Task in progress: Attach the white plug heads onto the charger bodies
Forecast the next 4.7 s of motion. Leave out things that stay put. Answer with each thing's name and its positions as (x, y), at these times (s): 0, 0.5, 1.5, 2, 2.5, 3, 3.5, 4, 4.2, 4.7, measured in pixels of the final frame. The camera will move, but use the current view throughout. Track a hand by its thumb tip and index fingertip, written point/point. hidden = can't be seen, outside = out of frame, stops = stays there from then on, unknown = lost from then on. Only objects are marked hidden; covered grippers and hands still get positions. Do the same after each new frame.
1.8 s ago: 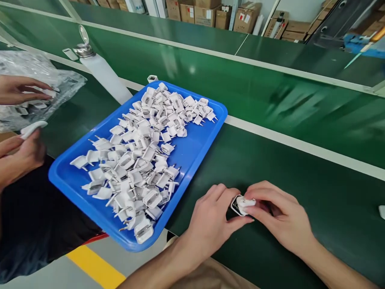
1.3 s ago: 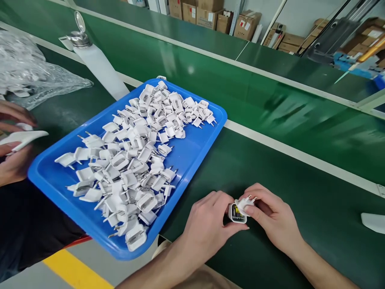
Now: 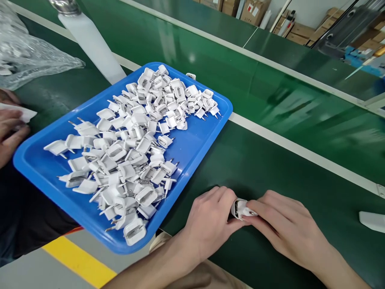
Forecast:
white charger body: (238, 209) (238, 209) (240, 209) (240, 206) (239, 208) (240, 208) (247, 213) (247, 213) (247, 213) (236, 208)
white plug head: (245, 210) (242, 209) (242, 214) (243, 214) (243, 211) (269, 224) (283, 256) (298, 262) (296, 247) (245, 209)
left hand: (247, 217)/(231, 212) (244, 212)/(232, 212) (244, 214)/(236, 210) (240, 207)/(239, 209) (246, 213)/(234, 212) (250, 230)/(239, 202) (295, 274)/(281, 282) (319, 280)/outside (277, 261)/(270, 262) (242, 217)/(240, 206)
right hand: (251, 213)/(245, 213) (250, 211)/(242, 211) (248, 214)/(243, 216) (249, 216)/(240, 211) (244, 211)/(243, 217) (269, 227)/(270, 225) (294, 272)/(301, 278) outside/(319, 287) (313, 263)/(308, 255) (252, 214)/(244, 212)

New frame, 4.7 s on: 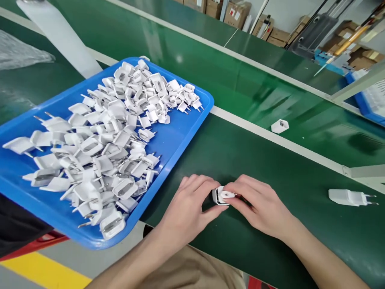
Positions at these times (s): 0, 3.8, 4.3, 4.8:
white charger body: (218, 196) (347, 213) stops
white plug head: (226, 195) (366, 217) stops
white charger body: (280, 126) hidden (225, 208) hidden
white charger body: (144, 59) (144, 59) (232, 92) hidden
right hand: (231, 198)/(224, 197) (372, 209)/outside (231, 109)/(230, 108) (170, 163)/(164, 153)

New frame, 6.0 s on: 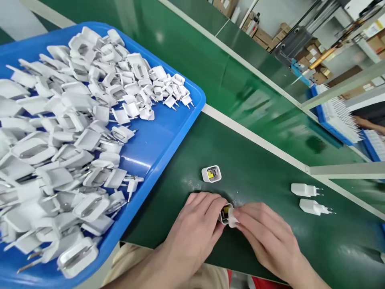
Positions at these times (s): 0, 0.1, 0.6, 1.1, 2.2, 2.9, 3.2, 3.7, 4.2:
white charger body: (226, 214) (227, 215) (224, 214) (224, 220) (292, 200) stops
white plug head: (233, 218) (230, 216) (231, 215) (228, 215) (305, 202) stops
white charger body: (211, 173) (211, 173) (211, 173) (211, 173) (207, 177) (209, 198) (210, 208) (210, 208) (208, 211)
white plug head: (132, 185) (132, 185) (132, 185) (132, 185) (132, 185) (132, 183) (203, 186) (217, 209) (215, 212)
left hand: (218, 218)/(229, 211) (220, 218)/(229, 211) (222, 217)/(230, 211) (224, 216)/(232, 209) (202, 212)/(212, 199) unknown
right hand: (241, 224)/(232, 216) (240, 223)/(231, 217) (237, 221)/(230, 217) (241, 221)/(227, 217) (209, 187)/(204, 173) (137, 182)/(133, 194) (203, 193)/(194, 186) (213, 212)/(212, 210) (212, 213)/(212, 213)

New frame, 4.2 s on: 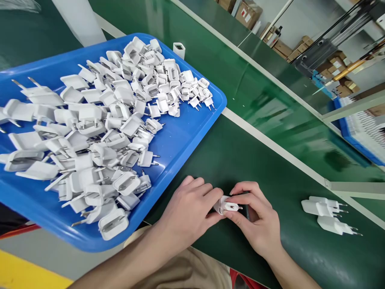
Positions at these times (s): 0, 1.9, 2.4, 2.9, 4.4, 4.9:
white charger body: (179, 50) (179, 50) (179, 50) (244, 72) (278, 190) (252, 186)
white plug head: hidden hidden hidden hidden (268, 194) (269, 177)
right hand: (228, 206)/(228, 205) (306, 192)/(310, 193) (301, 172)/(300, 166) (230, 96)/(230, 87) (265, 195)/(264, 189) (275, 179)/(270, 167)

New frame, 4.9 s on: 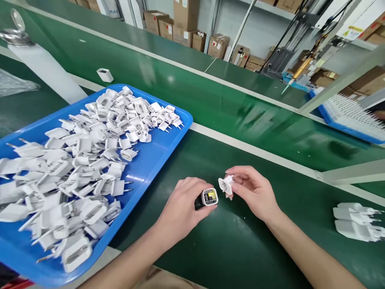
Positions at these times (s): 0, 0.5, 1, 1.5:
white charger body: (209, 197) (206, 197) (201, 196) (198, 198)
white plug head: (226, 185) (219, 194) (211, 198) (210, 198)
right hand: (230, 186)/(228, 175) (218, 201)/(218, 198) (213, 200)/(210, 201) (212, 202)/(210, 205)

